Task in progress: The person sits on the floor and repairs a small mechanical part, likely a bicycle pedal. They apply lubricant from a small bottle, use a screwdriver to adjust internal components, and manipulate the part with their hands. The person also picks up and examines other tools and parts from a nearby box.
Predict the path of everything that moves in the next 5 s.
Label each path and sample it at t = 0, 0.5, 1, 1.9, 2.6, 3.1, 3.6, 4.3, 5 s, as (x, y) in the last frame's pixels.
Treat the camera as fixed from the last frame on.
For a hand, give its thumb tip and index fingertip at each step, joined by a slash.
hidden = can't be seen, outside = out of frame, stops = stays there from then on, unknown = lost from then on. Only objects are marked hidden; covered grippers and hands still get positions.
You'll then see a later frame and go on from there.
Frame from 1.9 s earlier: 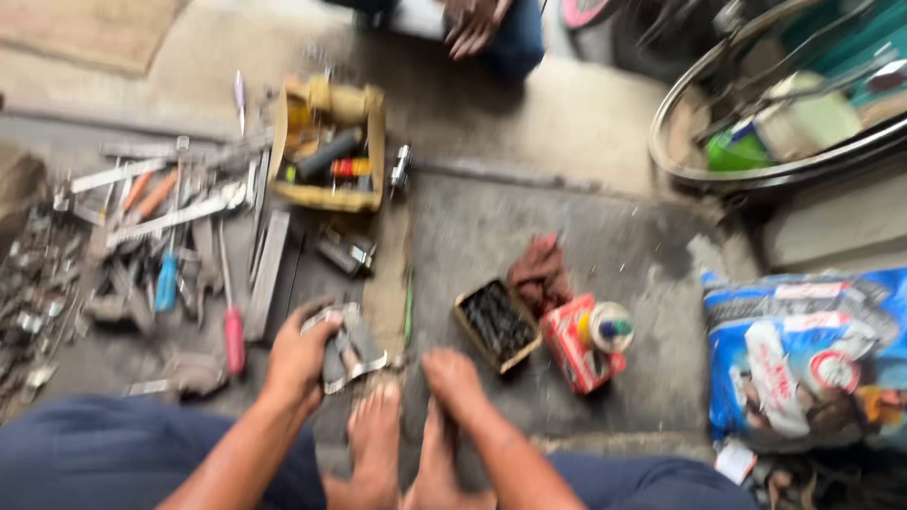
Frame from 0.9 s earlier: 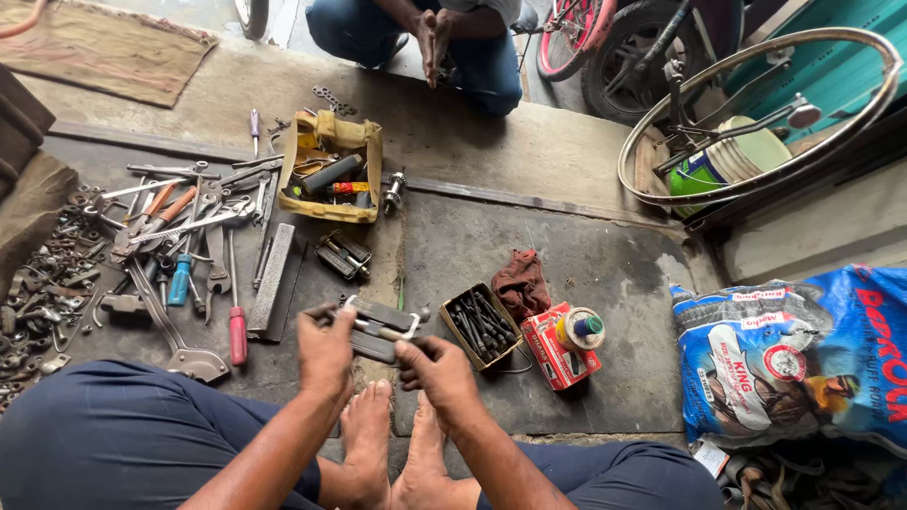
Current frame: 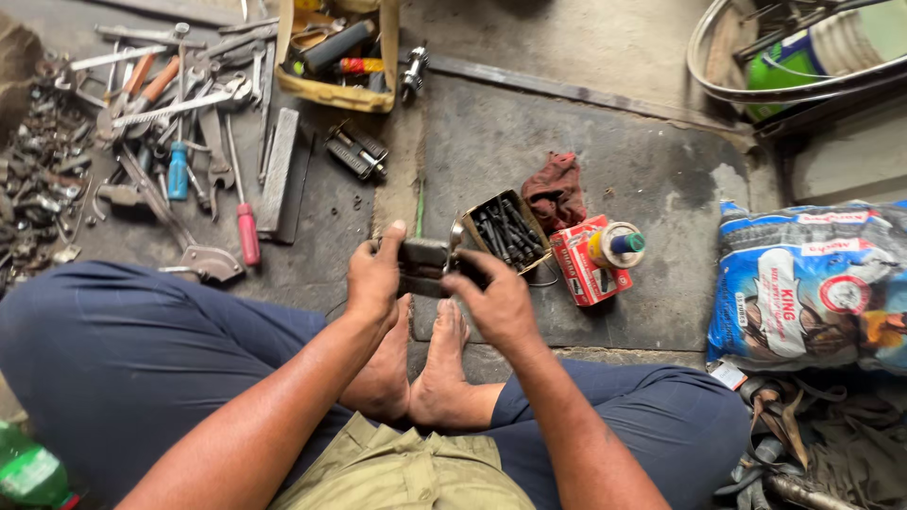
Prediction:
left hand: (395, 224)/(397, 241) (382, 220)/(392, 243) (383, 221)/(391, 244) (396, 225)/(380, 246) (399, 223)/(394, 247) (402, 227)/(394, 250) stops
right hand: (448, 279)/(460, 253) (462, 266)/(460, 251) (455, 263)/(455, 246) (447, 262)/(452, 257) (447, 249)/(464, 264) (444, 274)/(459, 265) (450, 263)/(461, 274) (450, 271)/(459, 281) (453, 277)/(466, 277)

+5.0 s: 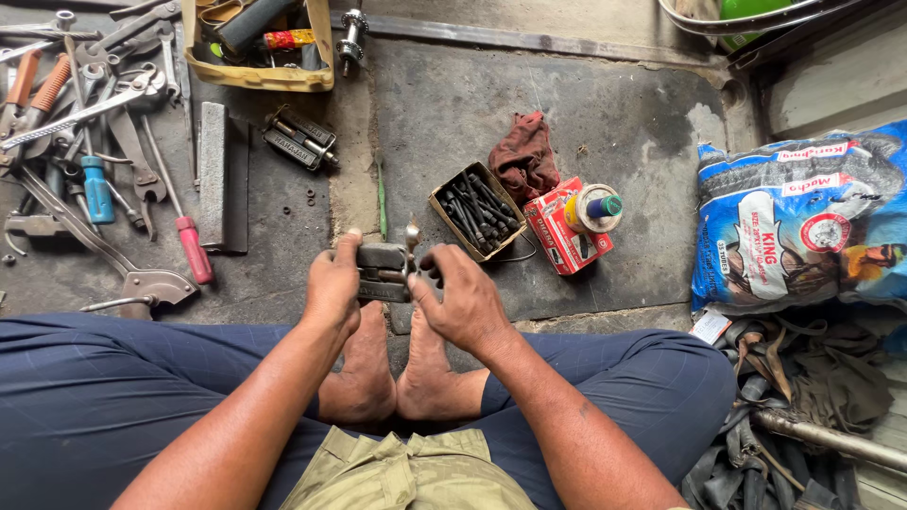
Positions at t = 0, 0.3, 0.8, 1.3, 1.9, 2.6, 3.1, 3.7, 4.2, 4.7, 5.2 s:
left hand: (351, 234)/(360, 253) (351, 232)/(361, 252) (355, 231)/(365, 246) (355, 224)/(339, 246) (354, 223)/(345, 244) (353, 219)/(349, 240) (354, 228)/(358, 241) (349, 235)/(361, 252) stops
right hand: (418, 279)/(433, 276) (415, 278)/(432, 275) (411, 276)/(421, 274) (407, 277)/(415, 266) (401, 271)/(413, 266) (408, 273)/(421, 271) (399, 291)/(415, 277) (404, 294)/(412, 272) (403, 289)/(412, 275) (403, 276)/(420, 281) (402, 287)/(414, 277)

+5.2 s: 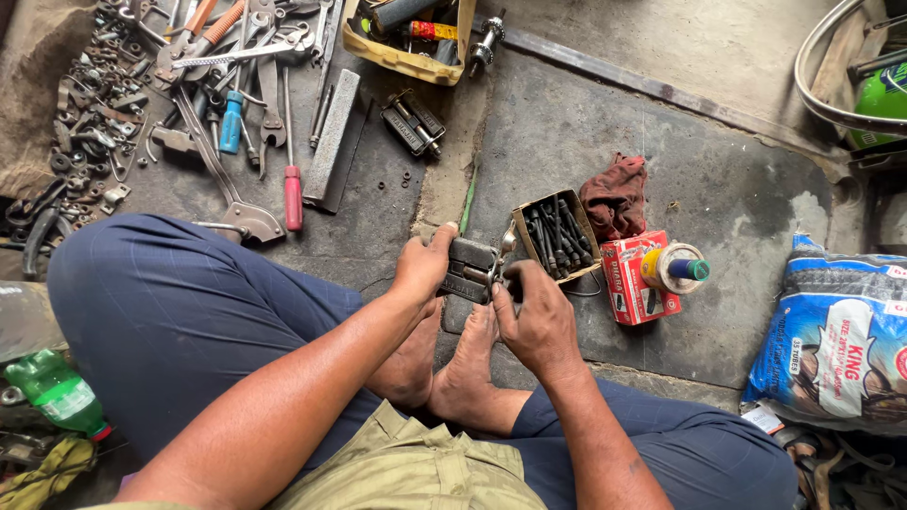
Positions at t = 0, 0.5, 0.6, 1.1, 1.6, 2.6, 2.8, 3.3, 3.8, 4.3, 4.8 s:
black and metal bicycle pedal: (469, 269) (467, 270) (467, 271) (468, 274) (471, 272) (469, 273) (470, 271) (502, 255) (530, 252) (511, 257) (498, 264)
left hand: (452, 225)/(450, 242) (449, 224)/(454, 243) (449, 227)/(450, 245) (451, 229)/(451, 247) (448, 227)/(450, 247) (449, 230)/(454, 249) (450, 229)/(453, 251) (453, 219)/(478, 237) (486, 235)/(482, 236) (473, 234)/(472, 248) (469, 224)/(491, 251)
right hand: (498, 288)/(511, 282) (502, 292)/(512, 278) (500, 288)/(508, 277) (501, 290)/(509, 275) (502, 287)/(510, 276) (498, 290)/(504, 276) (498, 283)/(505, 273) (534, 268)/(537, 248) (562, 266)/(561, 244) (540, 280)/(553, 250) (511, 287)/(536, 253)

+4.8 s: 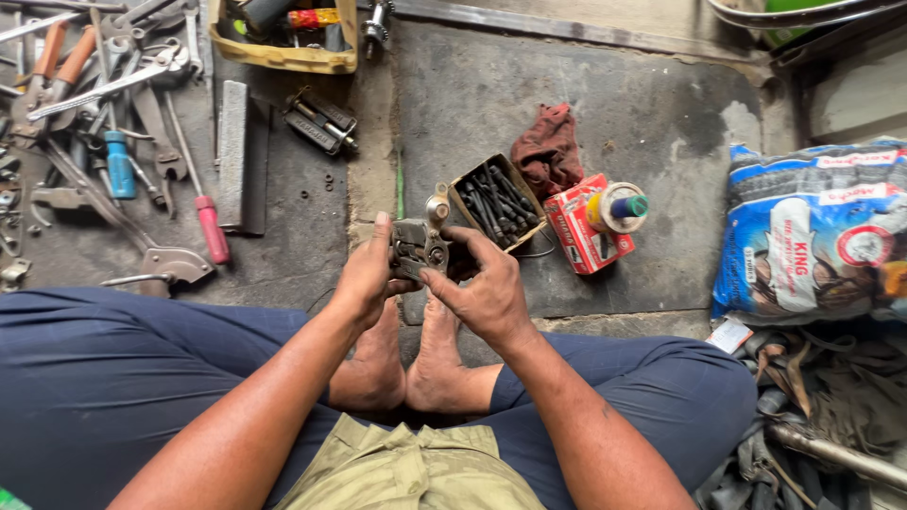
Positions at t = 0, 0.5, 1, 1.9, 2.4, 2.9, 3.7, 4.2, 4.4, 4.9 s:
black and metal bicycle pedal: (415, 251) (390, 262) (390, 265) (391, 277) (390, 266) (397, 277) stops
left hand: (378, 215)/(413, 236) (359, 225)/(384, 247) (350, 232)/(367, 241) (362, 239)/(378, 263) (354, 227)/(352, 244) (363, 234)/(363, 255) (364, 230)/(366, 248) stops
right hand: (425, 274)/(445, 231) (379, 294)/(401, 251) (407, 279)/(414, 262) (414, 291)/(416, 279) (408, 280)/(418, 274) (414, 287)/(420, 283) (414, 287)/(419, 278) stops

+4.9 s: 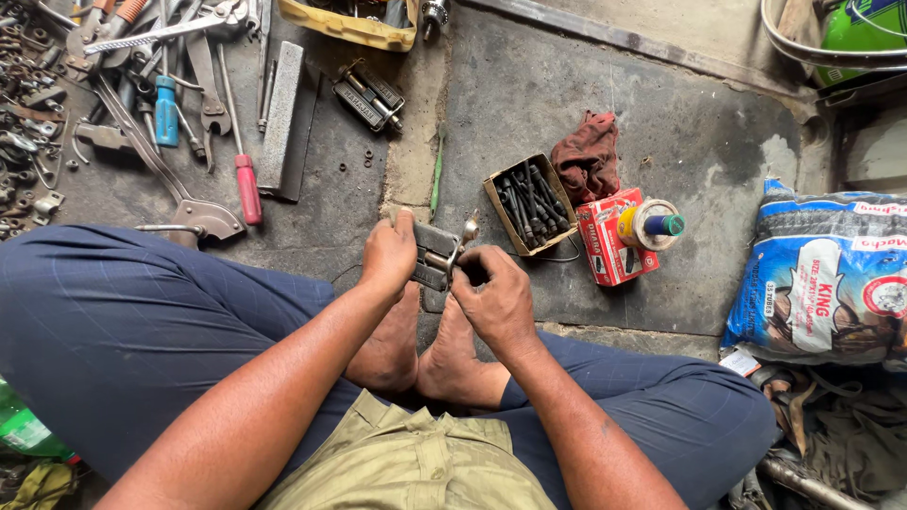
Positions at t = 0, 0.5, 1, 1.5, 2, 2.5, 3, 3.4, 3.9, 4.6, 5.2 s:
black and metal bicycle pedal: (432, 256) (429, 256) (431, 259) (428, 255) (438, 246) (442, 246) (441, 249) (424, 247) (388, 234) (362, 225) (419, 211)
small dark metal nut: (342, 167) (342, 167) (342, 167) (342, 167) (342, 167) (342, 167) (342, 167) (342, 167) (342, 167) (379, 152) (466, 215)
left hand: (404, 210)/(401, 229) (400, 213)/(413, 237) (407, 218)/(424, 245) (408, 218)/(427, 240) (405, 202)/(400, 225) (412, 204)/(407, 236) (427, 208)/(397, 230) (403, 212)/(402, 230) (361, 205)/(386, 219) (321, 200)/(347, 208) (371, 171)/(382, 192)
right hand: (457, 274)/(463, 264) (453, 273)/(461, 259) (452, 271)/(460, 261) (453, 267)/(462, 249) (466, 260)/(471, 252) (468, 256)/(475, 250) (464, 252)/(469, 243) (440, 247)/(445, 239) (402, 175)/(401, 166) (382, 152)/(381, 141) (466, 221)/(470, 205)

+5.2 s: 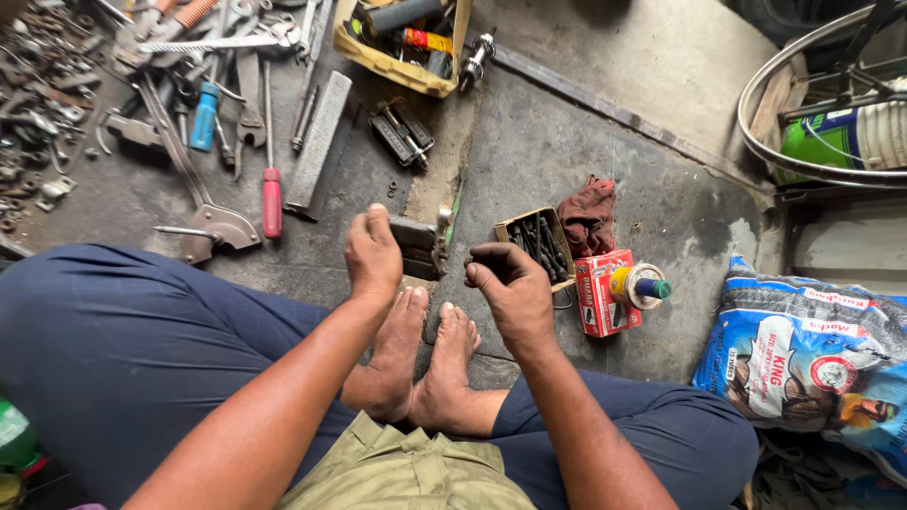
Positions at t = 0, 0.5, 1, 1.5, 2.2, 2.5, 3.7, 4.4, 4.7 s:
black and metal bicycle pedal: (417, 248) (430, 260) (431, 263) stops
small dark metal nut: (469, 261) (458, 274) (459, 276) (454, 274) (459, 285) (459, 287) hidden hidden hidden
left hand: (377, 206)/(381, 225) (395, 212)/(389, 231) (397, 216)/(389, 230) (400, 218)/(398, 239) (405, 223)/(404, 246) (406, 223)/(403, 244) (407, 219)/(401, 238) (404, 219)/(396, 235) (404, 218)/(395, 231)
right hand: (469, 267)/(473, 251) (461, 283)/(467, 269) (461, 282)/(469, 269) (461, 286)/(462, 274) (460, 293)/(468, 286) (462, 297)/(469, 288) (461, 283)/(471, 287) (438, 298)/(465, 292) (440, 296)/(469, 293)

